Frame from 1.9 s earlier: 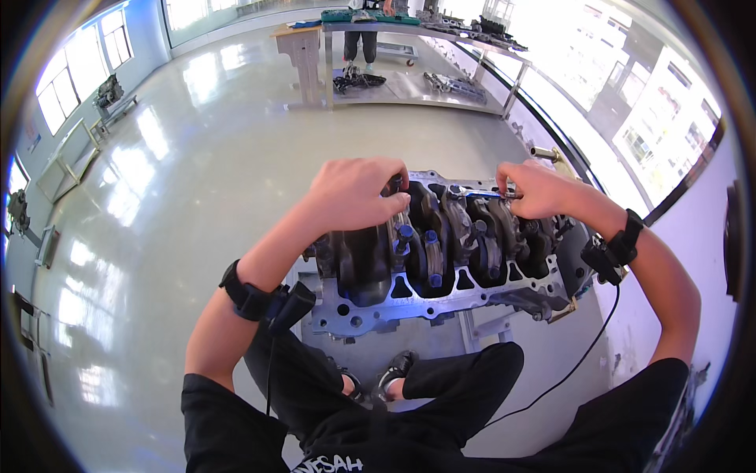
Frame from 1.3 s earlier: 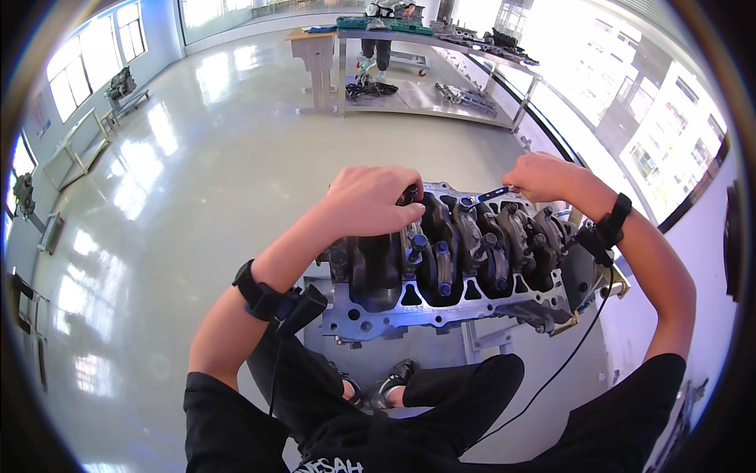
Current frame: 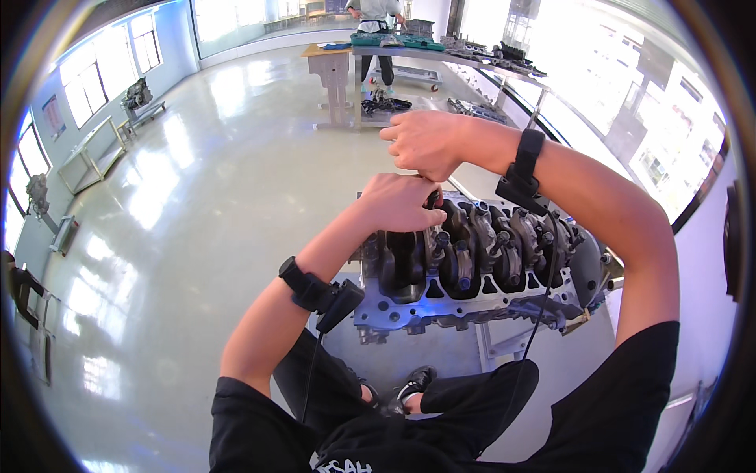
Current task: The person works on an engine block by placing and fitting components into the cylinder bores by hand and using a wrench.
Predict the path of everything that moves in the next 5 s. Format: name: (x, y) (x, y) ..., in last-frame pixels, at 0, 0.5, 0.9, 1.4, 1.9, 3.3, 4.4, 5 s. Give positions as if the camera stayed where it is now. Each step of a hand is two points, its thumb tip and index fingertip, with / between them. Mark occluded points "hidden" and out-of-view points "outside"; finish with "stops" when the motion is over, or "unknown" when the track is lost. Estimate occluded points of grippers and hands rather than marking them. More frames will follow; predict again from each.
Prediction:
chrome combination wrench: (456, 184) (451, 186) (447, 187) hidden hidden (539, 201) (463, 173) (495, 182)
left hand: (439, 219)/(428, 204) (438, 223)/(429, 194) (438, 218)/(428, 191) (436, 204)/(432, 194) (422, 223)/(430, 196) (319, 180)/(326, 170) (315, 222)/(323, 218) (333, 219)/(341, 213)
right hand: (426, 169)/(425, 160) (381, 172)/(364, 161) (373, 150)/(368, 147) (375, 172)/(372, 171) (409, 223)/(393, 213) (566, 187)/(568, 191) (413, 136)/(413, 142) (463, 228)/(445, 221)

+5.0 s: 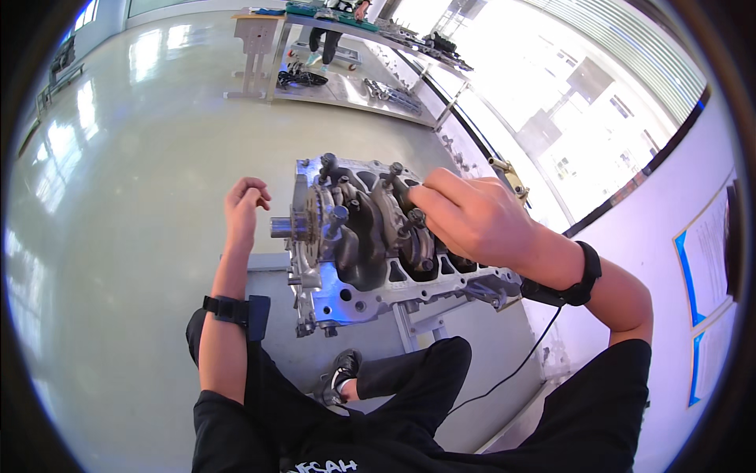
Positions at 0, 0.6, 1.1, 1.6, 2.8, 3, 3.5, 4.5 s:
chrome combination wrench: (451, 163) (493, 180) (458, 197) (449, 217) (463, 218) (465, 217) (470, 217) (487, 211)
left hand: (255, 192)/(265, 186) (248, 199)/(256, 194) (249, 200)/(258, 195) (249, 201)/(258, 196) (255, 199)/(263, 196) (254, 201)/(264, 196) (252, 199)/(262, 196) (245, 201)/(253, 196)
right hand: (437, 206)/(422, 198) (518, 167)/(515, 159) (478, 236)/(470, 218) (459, 253)/(445, 237) (468, 251)/(469, 243) (469, 250)/(471, 242) (478, 246)/(486, 246) (511, 234)/(513, 233)

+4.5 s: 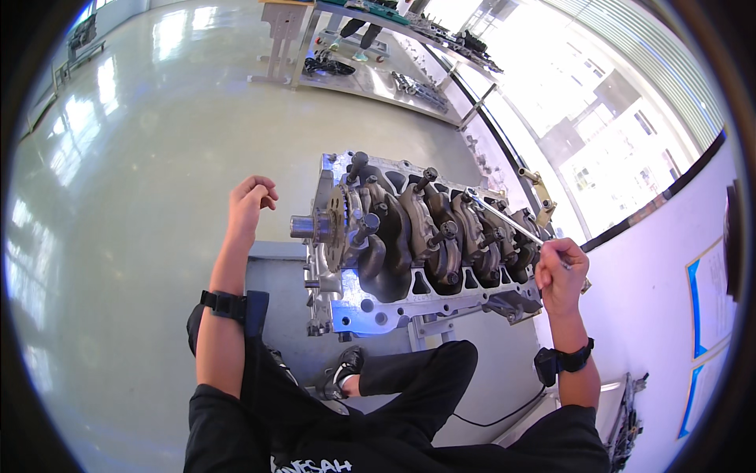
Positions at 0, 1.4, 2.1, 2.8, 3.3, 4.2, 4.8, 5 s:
chrome combination wrench: (514, 225) (500, 228) (470, 159) (507, 229) (525, 197) (575, 240) (564, 250) (536, 229)
dark bearing cap bolt: (470, 194) (466, 191) (479, 198) (475, 198) (492, 199) (474, 194) stops
left hand: (263, 190)/(272, 186) (276, 188)/(286, 185) (277, 181)/(285, 179) (285, 191)/(294, 190) (263, 186)/(271, 183) (288, 186)/(296, 179) (265, 158)/(275, 153) (245, 95)/(261, 89)
right hand: (536, 250)/(538, 250) (500, 267)/(510, 282) (455, 112)/(478, 117) (530, 251)/(523, 257) (550, 182)/(548, 190) (618, 235)/(602, 250) (578, 292)/(561, 289) (547, 266)/(533, 266)

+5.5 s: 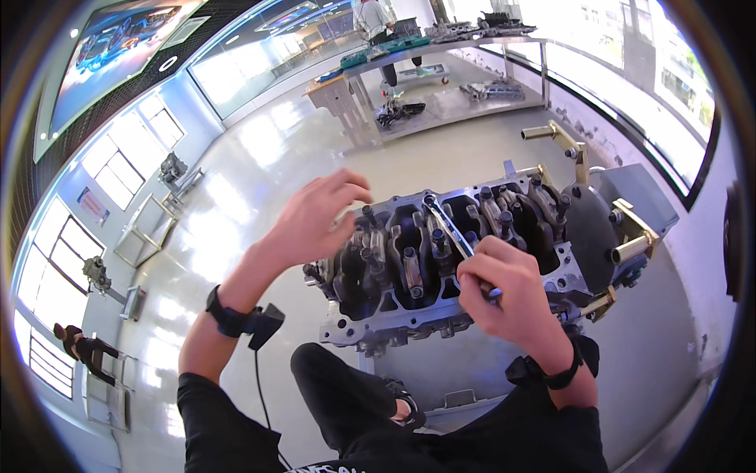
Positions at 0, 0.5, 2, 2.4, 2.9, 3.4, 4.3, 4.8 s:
chrome combination wrench: (456, 236) (461, 239) (489, 180) (473, 223) (455, 236) (485, 203) (485, 215) (486, 194)
left hand: (349, 208)/(364, 194) (416, 221)/(431, 194) (428, 232)/(426, 169) (426, 232)/(423, 169) (416, 234)/(427, 194) (412, 234)/(425, 198) (414, 238)/(430, 190) (406, 239)/(427, 194)
right hand: (471, 276)/(469, 274) (462, 285)/(467, 279) (528, 189)/(527, 182) (485, 257)/(492, 239) (470, 281)/(465, 258) (529, 224)/(520, 207) (520, 244)/(513, 227) (532, 208)/(527, 188)

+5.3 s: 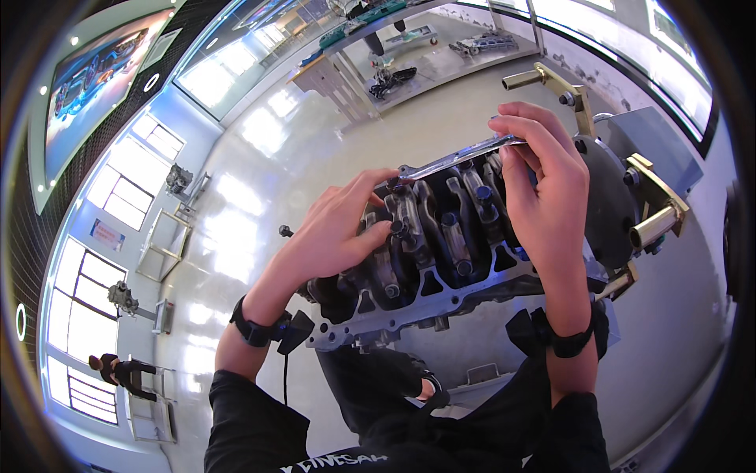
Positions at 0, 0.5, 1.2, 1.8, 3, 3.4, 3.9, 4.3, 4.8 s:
chrome combination wrench: (461, 156) (462, 151) (486, 129) (490, 125) (506, 125) (491, 130) (480, 134) (478, 137) (477, 141)
left hand: (373, 232)/(390, 172) (393, 192)/(404, 159) (404, 182)/(381, 183) (404, 179)/(364, 191) (406, 176)/(371, 188) (408, 184)/(374, 184) (408, 181)/(370, 188) (406, 176)/(372, 182) (403, 173)/(363, 189)
right hand: (513, 151)/(503, 127) (507, 156)/(506, 133) (553, 138)/(558, 118) (566, 143)/(572, 120) (597, 152)/(610, 127) (578, 155)/(590, 127) (562, 156)/(576, 129) stops

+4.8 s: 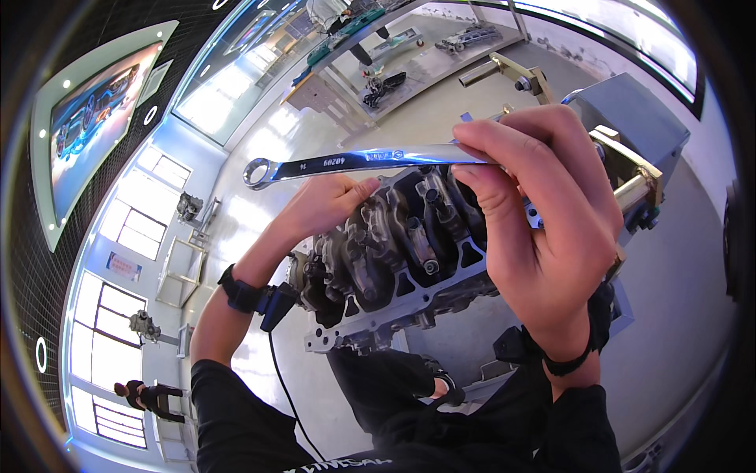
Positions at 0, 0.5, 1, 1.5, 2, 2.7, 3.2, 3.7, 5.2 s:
left hand: (375, 184)/(342, 204) (375, 187)/(349, 196) (372, 180)/(352, 200) (363, 201)/(359, 198) (364, 187)/(351, 196) (378, 185)/(349, 196) (372, 187)/(348, 196) (371, 185)/(348, 190) (362, 178)/(341, 194)

